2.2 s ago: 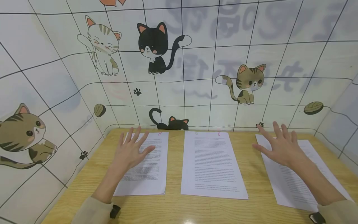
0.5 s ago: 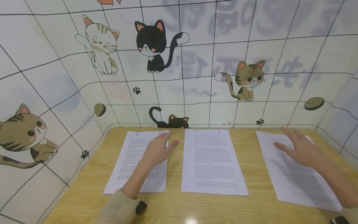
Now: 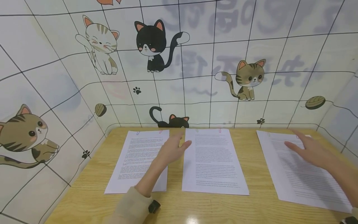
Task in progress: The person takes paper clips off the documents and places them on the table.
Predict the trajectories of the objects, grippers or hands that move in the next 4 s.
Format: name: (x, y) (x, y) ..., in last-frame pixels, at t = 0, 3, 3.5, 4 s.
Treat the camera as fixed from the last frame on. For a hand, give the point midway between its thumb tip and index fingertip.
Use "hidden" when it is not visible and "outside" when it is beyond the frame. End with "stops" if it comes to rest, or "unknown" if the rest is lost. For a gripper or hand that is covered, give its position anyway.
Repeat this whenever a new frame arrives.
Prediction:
white printed document: (298, 166) (299, 166) (298, 167) (287, 164)
pink paper clip: hidden (302, 127) (297, 128) (288, 126)
yellow paper clip: (268, 134) (267, 128) (263, 132) (255, 129)
left hand: (190, 137) (263, 160) (269, 163) (261, 157)

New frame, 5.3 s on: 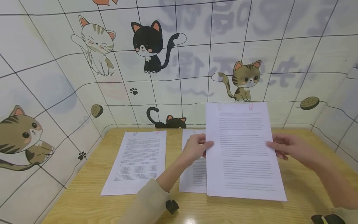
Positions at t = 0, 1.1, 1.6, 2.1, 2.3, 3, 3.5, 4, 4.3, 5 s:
white printed document: (242, 149) (208, 152) (202, 152) (203, 155) (203, 156) (204, 165) (205, 166) (206, 166) (204, 166) (200, 163)
pink paper clip: (251, 106) (224, 106) (221, 109) (225, 112) (226, 113) (241, 130) (243, 133) (245, 133) (254, 128) (257, 132)
yellow paper clip: (219, 107) (188, 108) (185, 108) (187, 110) (187, 110) (201, 120) (205, 123) (206, 123) (202, 122) (193, 116)
left hand: (216, 142) (183, 148) (178, 149) (178, 150) (178, 150) (181, 154) (182, 155) (182, 155) (180, 155) (176, 151)
right hand: (270, 145) (239, 152) (235, 153) (237, 143) (239, 138) (249, 131) (249, 133) (251, 132) (260, 127) (264, 130)

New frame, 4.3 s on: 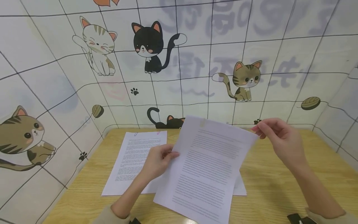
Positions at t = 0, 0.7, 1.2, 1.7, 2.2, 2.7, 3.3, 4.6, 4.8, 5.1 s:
white printed document: (205, 166) (201, 163) (199, 163) (200, 162) (199, 161) (199, 158) stops
pink paper clip: (255, 129) (258, 132) (253, 147) (251, 164) (249, 177) (251, 180) stops
yellow paper clip: (202, 123) (194, 116) (191, 115) (190, 115) (190, 114) (187, 112) (186, 111) (188, 112) (188, 113) (194, 116)
left hand: (181, 155) (177, 151) stops
right hand: (260, 128) (264, 130) (256, 145) (253, 161) (251, 174) (251, 178) (251, 174) (251, 130) (248, 127) (239, 125)

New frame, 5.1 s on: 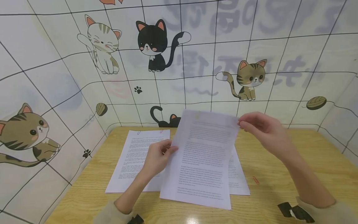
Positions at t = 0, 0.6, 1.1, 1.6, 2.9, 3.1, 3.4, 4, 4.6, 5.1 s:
white printed document: (202, 157) (203, 161) (202, 164) (203, 165) (201, 165) (200, 164) (200, 162) stops
yellow paper clip: (197, 114) (205, 121) (209, 124) (210, 125) (228, 117) (232, 119) (241, 122) (257, 132) (256, 149) (255, 162)
right hand: (243, 124) (227, 123) (219, 121) (215, 123) (232, 114) (236, 118) (245, 121) (260, 132) (258, 149) (257, 160)

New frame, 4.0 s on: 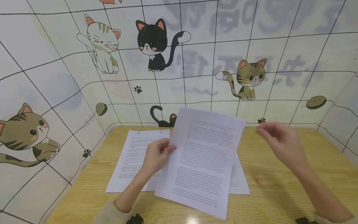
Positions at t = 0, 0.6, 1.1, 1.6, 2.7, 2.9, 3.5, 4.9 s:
white printed document: (200, 160) (201, 159) (201, 159) (201, 159) (202, 159) (202, 159) (201, 158) (204, 151)
yellow paper clip: (257, 131) (256, 148) (255, 161) (253, 175) (253, 179) stops
right hand: (260, 131) (258, 149) (257, 160) (254, 172) (250, 164) (250, 157) (247, 144) (237, 149)

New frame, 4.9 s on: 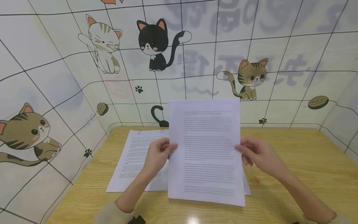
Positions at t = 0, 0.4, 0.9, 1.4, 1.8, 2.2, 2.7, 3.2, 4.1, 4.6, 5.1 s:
white printed document: (205, 151) (211, 149) (221, 144) (233, 139) (248, 139) (260, 142) (276, 148) (288, 156) (298, 164) stops
left hand: (179, 146) (183, 149) (191, 149) (204, 145) (219, 143) (230, 144) (246, 150) (257, 155) (266, 162) (261, 161) (250, 160)
right hand: (238, 149) (243, 145) (252, 140) (267, 134) (281, 131) (292, 132) (307, 134) (320, 140) unknown

